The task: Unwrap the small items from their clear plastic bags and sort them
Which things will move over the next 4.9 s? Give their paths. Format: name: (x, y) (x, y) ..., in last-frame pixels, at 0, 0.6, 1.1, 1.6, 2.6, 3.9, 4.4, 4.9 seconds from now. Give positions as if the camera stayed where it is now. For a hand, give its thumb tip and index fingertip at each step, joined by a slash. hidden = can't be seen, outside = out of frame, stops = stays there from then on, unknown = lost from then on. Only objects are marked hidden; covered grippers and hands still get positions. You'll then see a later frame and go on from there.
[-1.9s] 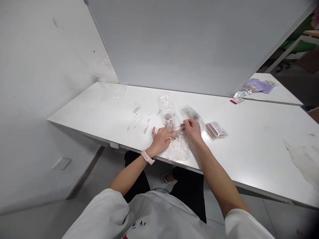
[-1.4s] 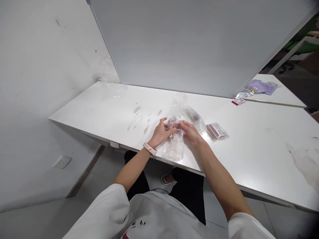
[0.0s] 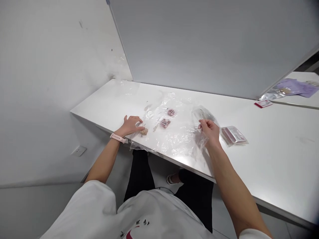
small round red-and-white item: (171, 112) (171, 112) (171, 112) (171, 112) (168, 94) (296, 119) hidden hidden
small square red-and-white item: (165, 123) (165, 123) (165, 123) (161, 111) (165, 95) (294, 121) hidden hidden
left hand: (144, 127)/(142, 124) (146, 136)/(151, 129) (152, 112)/(157, 109) (162, 117)/(165, 112) (170, 103)/(171, 97) (217, 131)/(228, 120) (211, 129)/(223, 127) (210, 130)/(220, 132)
right hand: (200, 120)/(200, 122) (184, 139)/(178, 135) (173, 148)/(168, 143) (173, 147)/(168, 143) (176, 136)/(172, 132) (314, 106)/(308, 114) unknown

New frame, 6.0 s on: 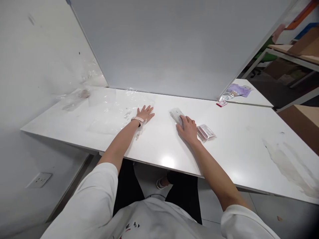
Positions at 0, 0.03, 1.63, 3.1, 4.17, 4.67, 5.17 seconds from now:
clear plastic bag with dash marks: (177, 116) (177, 117) (173, 126) (150, 123) (161, 119) (168, 80) (132, 116)
bunch of small metallic items: hidden hidden (183, 128) (172, 127) (174, 133) (174, 137) (174, 139)
right hand: (179, 125)/(181, 116) (180, 125)/(181, 117) (181, 128)/(184, 116) (168, 133)/(169, 124) (169, 138)/(171, 136) (173, 142)/(173, 139) (172, 141)/(173, 139)

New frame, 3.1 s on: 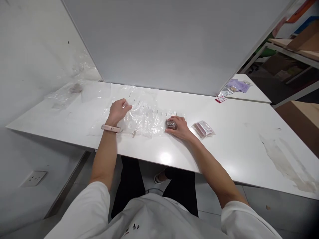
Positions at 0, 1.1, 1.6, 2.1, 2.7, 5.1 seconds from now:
clear plastic bag with dash marks: (147, 119) (159, 115) (166, 74) (125, 112) stops
bunch of small metallic items: (170, 124) (173, 130) (173, 135) (172, 136) (258, 123) hidden
left hand: (131, 108)/(126, 110) (166, 99)/(163, 101) (149, 66)/(146, 72) (113, 120)/(100, 116) (207, 144)/(203, 119) unknown
right hand: (166, 130)/(167, 121) (167, 135)/(169, 133) (171, 139)/(171, 136) (170, 139)/(171, 136) (257, 120)/(270, 120) (242, 79)/(230, 85)

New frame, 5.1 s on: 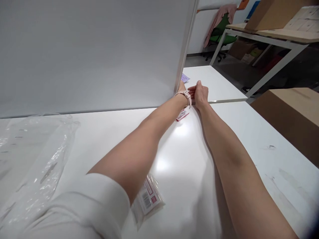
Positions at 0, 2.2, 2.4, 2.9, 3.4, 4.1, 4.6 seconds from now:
clear plastic wrapping bag: (148, 199) (148, 199) (148, 199) (94, 185) (74, 200) (51, 232) (71, 203)
stack of red-and-white cards: (148, 197) (148, 197) (148, 197) (95, 186) (75, 203) (47, 228) (68, 203)
right hand: (198, 78)/(188, 88) (186, 119)/(184, 114) (155, 173)/(159, 154) (89, 201)/(93, 175) (82, 195)/(74, 193) outside/(40, 225) (54, 235)/(84, 181)

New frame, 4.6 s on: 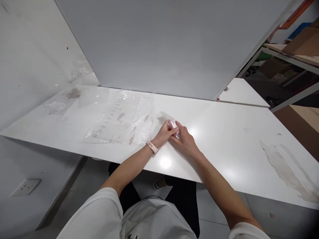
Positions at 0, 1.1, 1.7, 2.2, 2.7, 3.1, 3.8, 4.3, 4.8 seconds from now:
clear plastic wrapping bag: (172, 127) (176, 130) (170, 131) (163, 129) (164, 129) (163, 128) (169, 129) stops
stack of red-and-white cards: (173, 126) (185, 125) (184, 126) (186, 124) (187, 124) (185, 124) (186, 123) (184, 123) (187, 125)
left hand: (180, 126)/(176, 121) (167, 122)/(167, 115) (161, 125)/(164, 116) (179, 139)/(182, 128) (180, 140)/(185, 135) (175, 135)/(178, 135) stops
right hand: (171, 135)/(177, 120) (183, 130)/(185, 133) (183, 133)/(183, 126) (187, 128)/(189, 123) (195, 124)/(194, 119) (183, 132)/(186, 123) (212, 125)/(210, 127) (185, 127)/(186, 125) (186, 127)/(191, 127)

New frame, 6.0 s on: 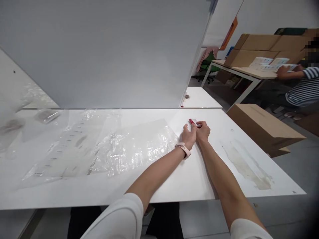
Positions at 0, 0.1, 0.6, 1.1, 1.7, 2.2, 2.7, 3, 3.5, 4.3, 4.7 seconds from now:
clear plastic wrapping bag: (136, 148) (136, 148) (136, 148) (136, 148) (143, 147) (127, 175) (56, 131) (77, 142) (86, 153) (82, 153) (86, 149)
stack of red-and-white cards: (194, 123) (195, 120) (188, 100) (185, 100) hidden hidden hidden hidden hidden hidden hidden
left hand: (193, 128)/(188, 124) (189, 129)/(185, 124) (189, 130)/(190, 124) (188, 130)/(188, 122) (162, 164)/(156, 146) (109, 215)/(125, 200) outside/(22, 191) (70, 172)/(82, 158) (74, 170)/(81, 159) (99, 165)/(92, 151) (100, 161)/(106, 147)
right hand: (194, 123)/(197, 124) (195, 120)/(198, 121) (188, 102)/(190, 101) (194, 101)/(189, 103) (181, 133)/(181, 132) (150, 163)/(151, 161) (68, 110)/(72, 103) (93, 126)/(96, 115) (141, 150)/(142, 143) (140, 151)/(142, 143) (137, 151)/(137, 145)

